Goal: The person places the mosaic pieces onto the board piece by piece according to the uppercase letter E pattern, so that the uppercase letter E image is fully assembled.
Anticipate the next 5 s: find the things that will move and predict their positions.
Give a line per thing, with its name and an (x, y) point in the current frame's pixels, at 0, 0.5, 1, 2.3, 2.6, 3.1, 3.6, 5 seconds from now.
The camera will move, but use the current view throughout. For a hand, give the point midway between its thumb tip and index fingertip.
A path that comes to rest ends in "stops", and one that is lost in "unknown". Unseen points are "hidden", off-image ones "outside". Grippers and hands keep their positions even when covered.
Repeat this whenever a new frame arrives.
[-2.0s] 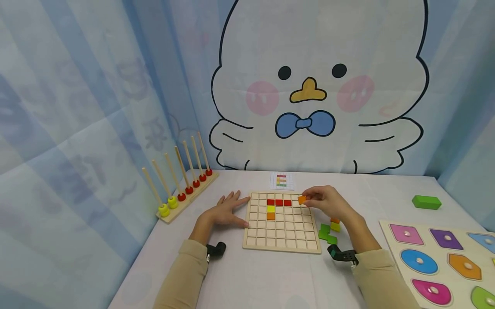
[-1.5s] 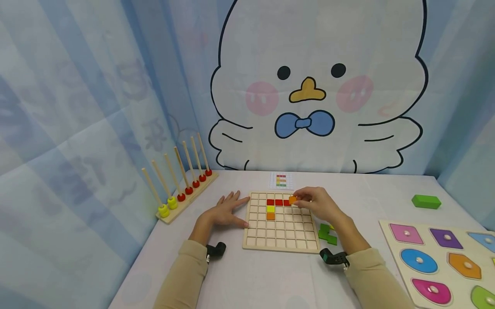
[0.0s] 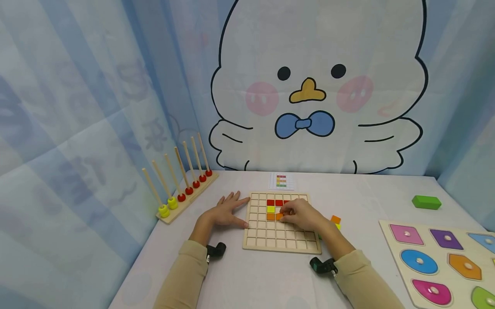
orange square mosaic tile: (336, 220) (336, 220) (336, 220) (336, 220) (336, 220) (335, 219) (334, 216) (304, 198)
right hand: (281, 217) (282, 216) (292, 202) (324, 206) (329, 212) (333, 218) (332, 216) (306, 197)

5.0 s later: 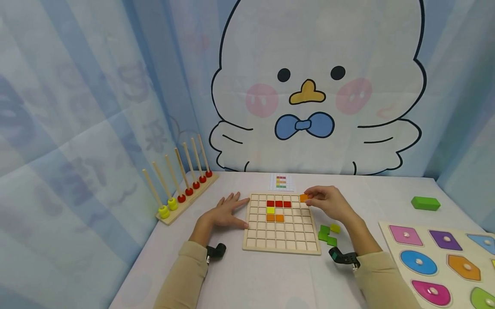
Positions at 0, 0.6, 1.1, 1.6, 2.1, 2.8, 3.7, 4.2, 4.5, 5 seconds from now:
orange square mosaic tile: (304, 198) (294, 204) (290, 215) stops
right hand: (306, 198) (296, 204) (291, 215) (290, 218) (290, 217) (308, 205) (326, 217) (333, 226) (334, 227) (333, 223)

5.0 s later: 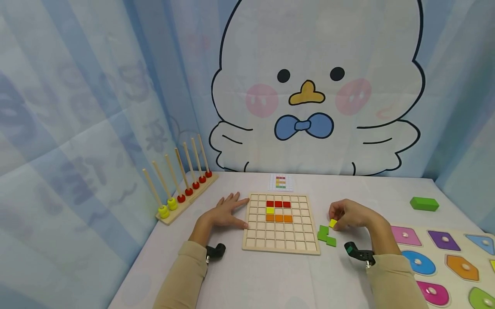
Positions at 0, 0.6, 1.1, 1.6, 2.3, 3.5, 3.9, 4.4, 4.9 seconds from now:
yellow square mosaic tile: (333, 223) (327, 209) (317, 200) (299, 203) (285, 212) (272, 223) stops
right hand: (333, 223) (325, 208) (317, 199) (301, 203) (286, 212) (272, 223) stops

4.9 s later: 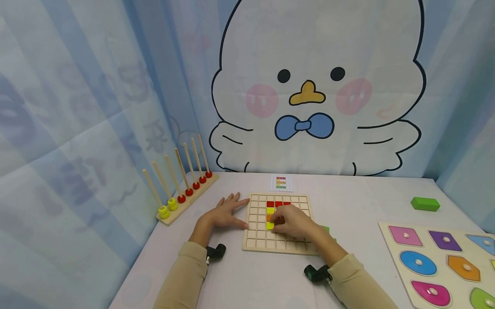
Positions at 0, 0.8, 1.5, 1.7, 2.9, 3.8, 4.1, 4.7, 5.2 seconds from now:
right hand: (271, 226) (275, 221) (292, 206) (296, 205) (319, 215) (325, 229) stops

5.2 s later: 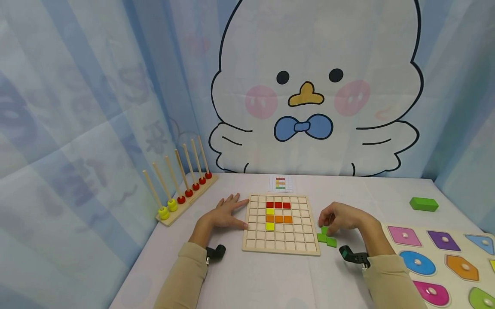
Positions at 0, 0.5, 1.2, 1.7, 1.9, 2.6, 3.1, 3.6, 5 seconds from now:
green square mosaic tile: (325, 230) (323, 220) (300, 207) (284, 210) (281, 214) (272, 232) stops
right hand: (325, 231) (321, 217) (302, 205) (287, 211) (284, 214) (274, 233) (272, 235) (283, 220) (322, 233)

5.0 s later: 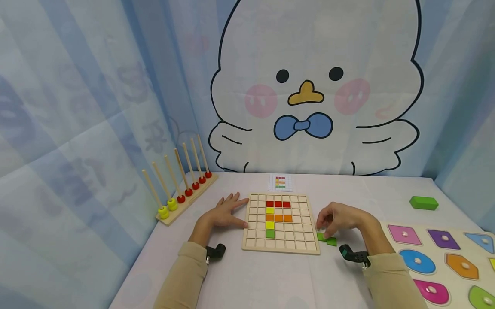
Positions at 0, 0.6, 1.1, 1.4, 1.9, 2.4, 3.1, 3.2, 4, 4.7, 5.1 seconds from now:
green square mosaic tile: (321, 236) (320, 234) (321, 227) (320, 224) (317, 215) (307, 208) (293, 210) (292, 211) (282, 227) (280, 233) (280, 235)
right hand: (322, 232) (321, 233) (321, 226) (320, 223) (317, 212) (308, 207) (295, 211) (294, 211) (283, 228) (283, 234) (283, 235)

